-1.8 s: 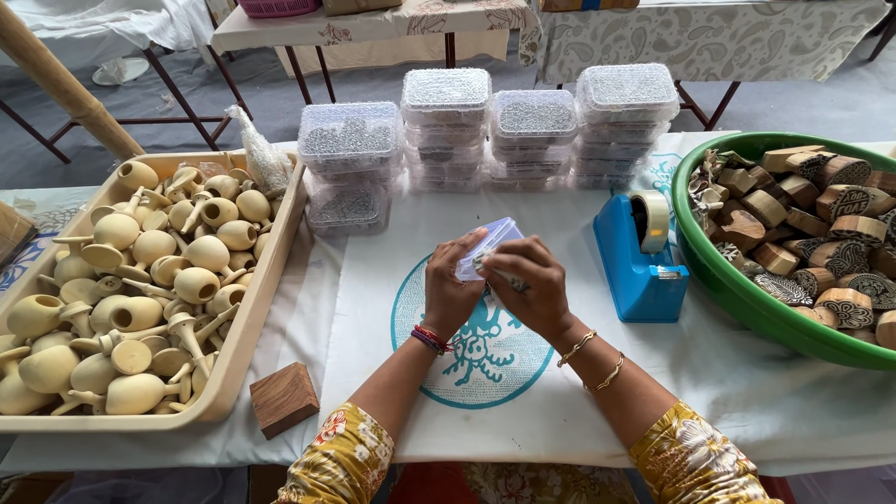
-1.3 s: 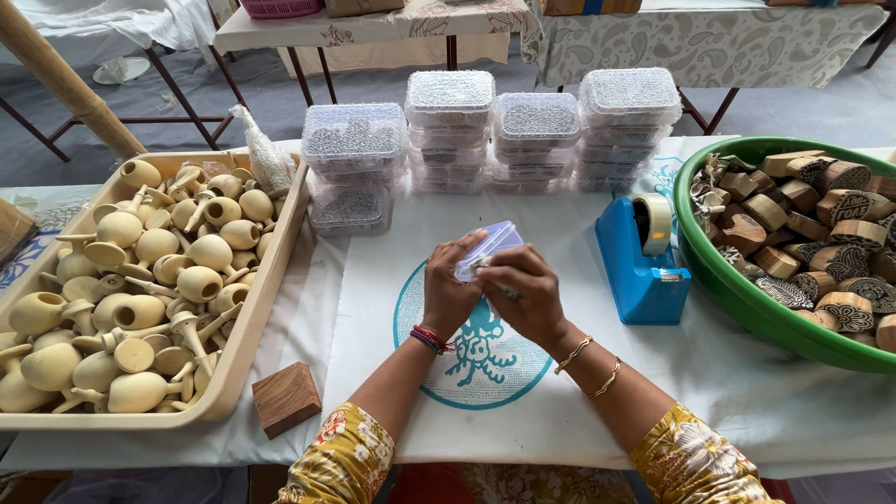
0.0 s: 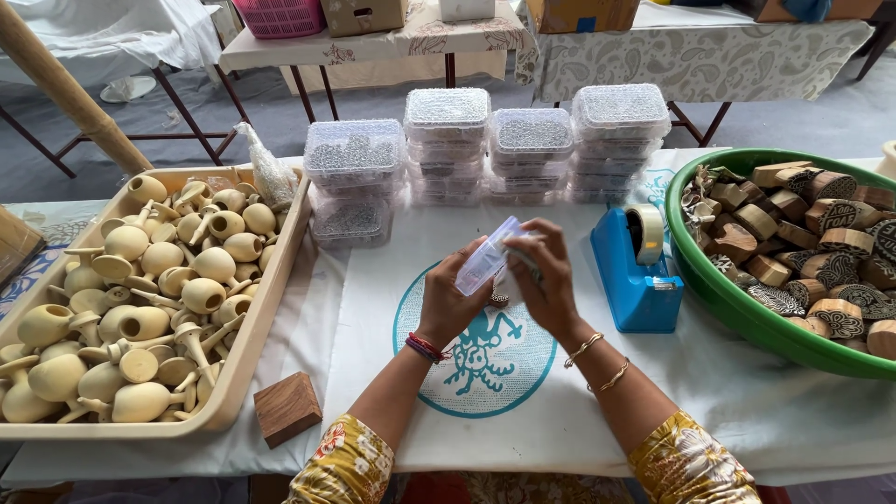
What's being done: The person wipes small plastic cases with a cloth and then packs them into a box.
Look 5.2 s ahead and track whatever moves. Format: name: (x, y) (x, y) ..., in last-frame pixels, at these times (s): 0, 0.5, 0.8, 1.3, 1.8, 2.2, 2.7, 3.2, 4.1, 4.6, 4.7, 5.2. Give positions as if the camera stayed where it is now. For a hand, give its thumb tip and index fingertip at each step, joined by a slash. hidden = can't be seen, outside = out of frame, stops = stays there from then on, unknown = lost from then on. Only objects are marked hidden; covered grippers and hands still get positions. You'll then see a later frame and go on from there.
small grayish-white cloth: (519, 262) (504, 284) (531, 263) (526, 269) (531, 275) (527, 269) (517, 279) (508, 275) (520, 263) (506, 278) (516, 269) (499, 287)
right hand: (508, 260)/(505, 247) (491, 279)/(489, 264) (515, 254)/(516, 246) (508, 264)/(507, 253) (511, 264)/(511, 255) (504, 263)/(505, 254) (498, 273)/(497, 267) (494, 274)/(492, 267) (504, 257)/(501, 251) (487, 275)/(485, 267) (497, 263)/(496, 256) (485, 275)/(485, 267)

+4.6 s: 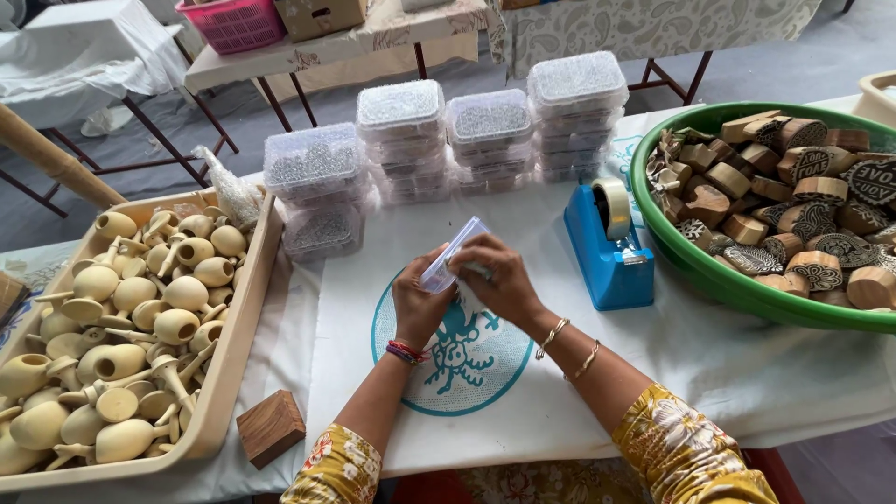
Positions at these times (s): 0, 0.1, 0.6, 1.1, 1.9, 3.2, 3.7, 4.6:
small grayish-white cloth: (473, 273) (483, 263) (468, 283) (464, 286) (503, 249) (498, 253) (487, 273) (501, 259)
left hand: (461, 277)/(445, 245) (462, 278)/(447, 246) (460, 275)/(446, 247) (461, 275)/(449, 247) (477, 289)/(452, 247) (474, 274)/(453, 243) stops
right hand: (455, 272)/(451, 265) (464, 259)/(462, 252) (452, 273)/(451, 265) (452, 276)/(451, 265) (488, 233)/(488, 228) (490, 239)/(489, 232) (482, 259)/(475, 250) (492, 247)/(485, 241)

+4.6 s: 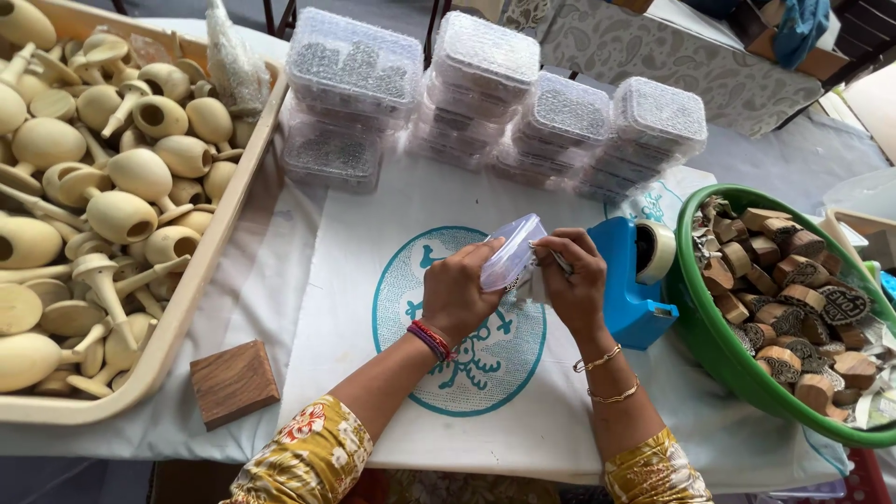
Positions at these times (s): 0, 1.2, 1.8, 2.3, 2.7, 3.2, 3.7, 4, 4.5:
small clear plastic case: (511, 252) (512, 237) (503, 234) (509, 234) (514, 246) (524, 246) (516, 247) stops
small grayish-white cloth: (543, 272) (551, 246) (514, 274) (513, 274) (555, 254) (570, 254) (561, 268) (532, 286) (542, 277)
left hand: (504, 280)/(499, 238) (516, 266)/(511, 225) (501, 261)/(494, 225) (508, 266)/(500, 229) (514, 273)/(509, 234) (529, 290)/(518, 226) (520, 285)/(518, 228) (520, 274)/(515, 217) (512, 268)/(520, 221)
right hand: (536, 255)/(533, 247) (532, 237)/(535, 228) (494, 270)/(501, 260) (497, 271)/(504, 262) (538, 236)/(543, 231) (576, 227)/(564, 215) (535, 261)/(559, 240) (518, 277)/(529, 262) (526, 270)/(532, 253)

